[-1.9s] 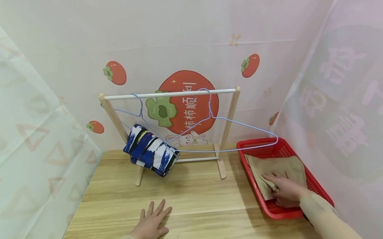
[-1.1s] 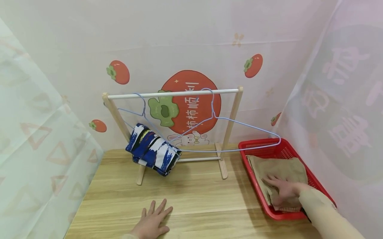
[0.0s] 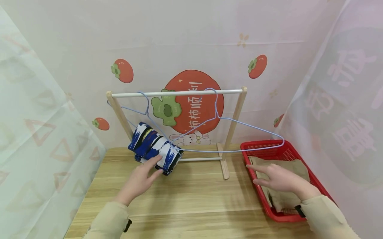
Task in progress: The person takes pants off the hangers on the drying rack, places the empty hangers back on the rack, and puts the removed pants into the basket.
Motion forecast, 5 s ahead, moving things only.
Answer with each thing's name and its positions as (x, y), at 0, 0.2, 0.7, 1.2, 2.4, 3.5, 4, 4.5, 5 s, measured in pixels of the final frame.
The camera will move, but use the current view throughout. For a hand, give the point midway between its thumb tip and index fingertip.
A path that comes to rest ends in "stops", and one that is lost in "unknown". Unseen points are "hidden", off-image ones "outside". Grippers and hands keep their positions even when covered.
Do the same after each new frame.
blue and white patterned pants: (156, 148) (156, 148) (156, 148) (158, 150) (159, 158) (162, 161) (169, 161) (174, 161) (178, 162)
light blue wire hanger: (147, 118) (147, 118) (147, 118) (147, 118) (147, 120) (149, 121) (155, 120) (160, 120) (163, 120)
left hand: (158, 164) (157, 154) (152, 136) (151, 129) (155, 133) (154, 133) (162, 134) (167, 134) (171, 133)
right hand: (247, 175) (246, 175) (243, 168) (242, 156) (255, 117) (237, 98) (237, 97) (245, 91) (216, 130)

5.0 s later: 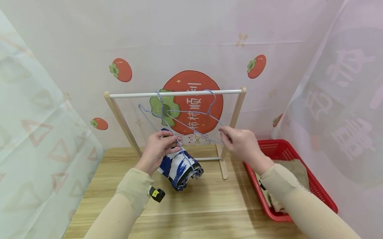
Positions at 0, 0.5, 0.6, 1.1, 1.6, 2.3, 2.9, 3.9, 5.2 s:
blue and white patterned pants: (180, 166) (181, 167) (181, 168) (180, 168) (182, 168) (189, 160) (192, 159) (195, 160) (201, 161)
light blue wire hanger: (163, 123) (166, 123) (166, 123) (169, 123) (170, 124) (174, 125) (175, 125) (178, 125) (182, 125)
left hand: (171, 137) (175, 136) (175, 136) (176, 136) (177, 135) (152, 124) (155, 124) (155, 130) (153, 143)
right hand: (218, 132) (196, 161) (194, 165) (190, 166) (195, 163) (209, 157) (215, 153) (222, 146) (231, 135)

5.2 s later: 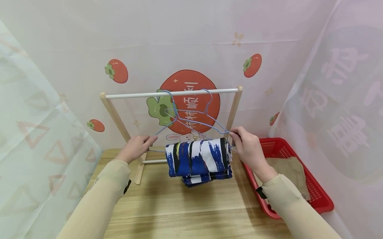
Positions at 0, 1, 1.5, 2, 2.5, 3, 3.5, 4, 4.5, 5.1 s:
blue and white patterned pants: (199, 160) (191, 157) (189, 157) (188, 156) (189, 163) (191, 163) (191, 161) (189, 162) (192, 158) (194, 159)
light blue wire hanger: (179, 125) (179, 121) (181, 119) (180, 118) (179, 124) (183, 124) (183, 123) (183, 123) (184, 120) (186, 121)
left hand: (151, 143) (148, 141) (144, 138) (143, 138) (147, 147) stops
right hand: (228, 134) (229, 131) (230, 130) (230, 128) (230, 130) (232, 130) (226, 132) (193, 166) (178, 186) (195, 172)

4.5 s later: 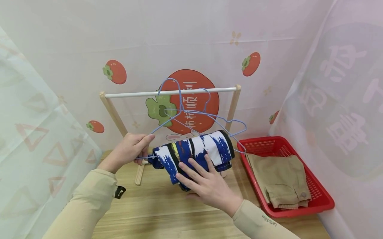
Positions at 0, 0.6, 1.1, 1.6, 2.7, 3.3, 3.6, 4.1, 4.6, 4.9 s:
blue and white patterned pants: (191, 157) (194, 158) (194, 157) (193, 160) (190, 163) (194, 158) (196, 156) (203, 149) (208, 147) (212, 147)
light blue wire hanger: (183, 119) (185, 119) (189, 119) (189, 119) (196, 125) (192, 124) (190, 124) (187, 124) (183, 125) (182, 126)
left hand: (147, 146) (148, 147) (154, 146) (156, 147) (159, 150) (158, 149) (158, 149) (157, 147) (153, 147) (152, 147)
right hand: (177, 185) (194, 171) (191, 170) (189, 171) (194, 161) (199, 155) (201, 153) (209, 147) (216, 146) (222, 146)

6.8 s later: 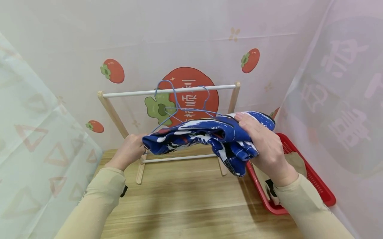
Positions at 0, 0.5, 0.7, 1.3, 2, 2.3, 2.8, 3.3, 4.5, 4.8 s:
blue and white patterned pants: (215, 136) (214, 137) (214, 137) (211, 158) (209, 186) (210, 185) (214, 184) (231, 184) (267, 173) (272, 169)
light blue wire hanger: (179, 115) (178, 115) (179, 116) (184, 124) (177, 115) (177, 109) (169, 118) (163, 125) (160, 118) (160, 118)
left hand: (147, 143) (149, 141) (150, 143) (147, 146) (143, 139) (145, 135) (139, 144) (134, 144) (160, 193) (160, 203)
right hand: (234, 136) (235, 137) (235, 136) (229, 153) (225, 176) (227, 176) (231, 174) (247, 176) (279, 162) (287, 159)

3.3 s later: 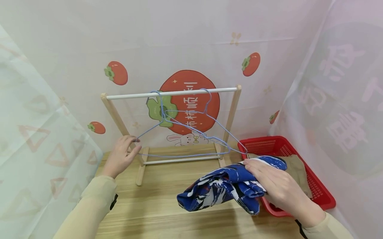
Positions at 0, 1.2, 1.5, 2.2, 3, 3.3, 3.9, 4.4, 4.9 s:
blue and white patterned pants: (232, 184) (268, 174) (273, 170) (282, 154) (279, 135) (277, 131) (275, 126) (277, 137) (279, 145)
left hand: (136, 144) (161, 195) (160, 204) (157, 219) stops
right hand: (248, 176) (280, 163) (288, 160) (294, 139) (286, 121) (286, 117) (282, 118) (286, 140) (284, 151)

